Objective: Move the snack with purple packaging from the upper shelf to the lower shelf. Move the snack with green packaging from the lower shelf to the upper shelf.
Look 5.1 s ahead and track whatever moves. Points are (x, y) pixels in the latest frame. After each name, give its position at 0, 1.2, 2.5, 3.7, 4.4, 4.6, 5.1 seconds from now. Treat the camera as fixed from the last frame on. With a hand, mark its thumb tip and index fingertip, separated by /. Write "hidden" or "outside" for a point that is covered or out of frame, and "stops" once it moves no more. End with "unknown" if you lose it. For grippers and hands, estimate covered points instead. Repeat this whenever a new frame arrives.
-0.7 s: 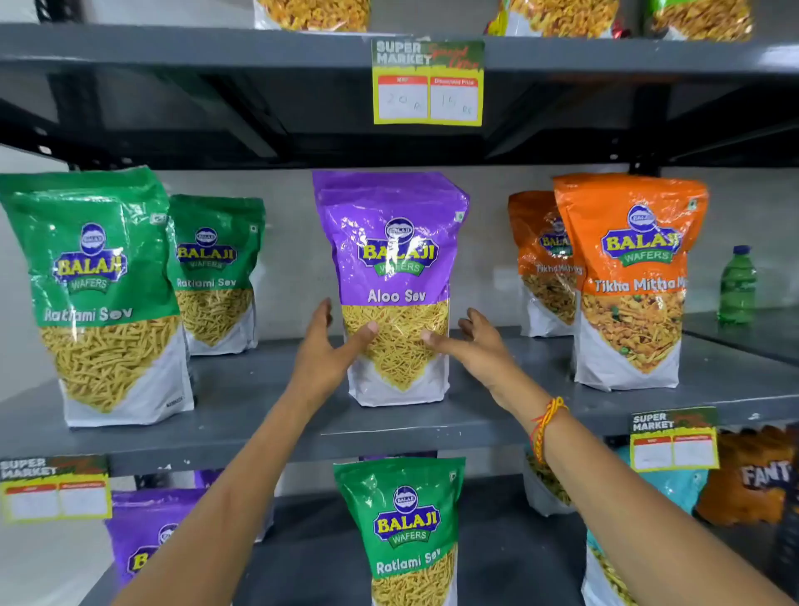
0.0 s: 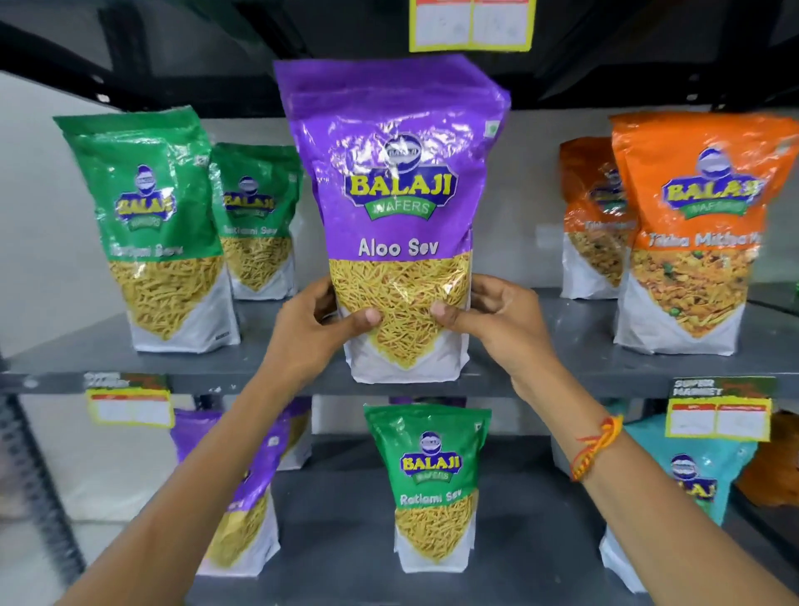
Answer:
purple Aloo Sev snack bag: (397, 225) (312, 491) (321, 488) stops
green Ratlami Sev snack bag: (431, 487) (431, 487) (439, 484) (433, 219) (423, 236) stops
left hand: (381, 319)/(371, 289) (305, 554)/(283, 519) (436, 537)/(419, 515) (405, 324)/(402, 294) (404, 297)/(399, 279) (412, 326)/(404, 309) (405, 334)/(399, 317)
right hand: (431, 313)/(441, 287) (337, 548)/(341, 522) (459, 547)/(467, 519) (465, 336)/(472, 298) (440, 302)/(455, 288) (435, 325)/(446, 309) (432, 330)/(448, 321)

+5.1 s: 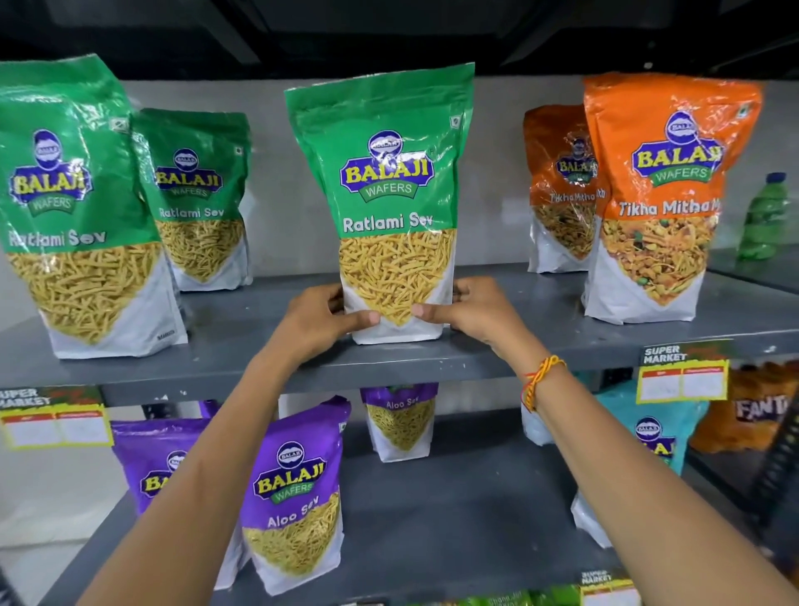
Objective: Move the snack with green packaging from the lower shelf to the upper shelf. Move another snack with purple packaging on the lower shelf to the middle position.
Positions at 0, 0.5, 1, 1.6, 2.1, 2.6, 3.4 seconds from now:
purple Aloo Sev snack bag: (295, 497) (295, 497) (295, 497) (295, 491) (403, 459) (412, 462) (409, 478)
green Ratlami Sev snack bag: (391, 206) (389, 205) (396, 279) stops
left hand: (379, 318)/(370, 300) (379, 315)/(365, 300) (326, 432)/(319, 421) (286, 568)/(264, 523) (388, 519)/(371, 494) (406, 519)/(381, 487) (400, 535)/(382, 510)
right hand: (408, 313)/(422, 301) (410, 311)/(426, 300) (355, 387)/(349, 395) (314, 544)/(321, 504) (417, 511)/(423, 485) (429, 521)/(436, 489) (425, 540)/(435, 519)

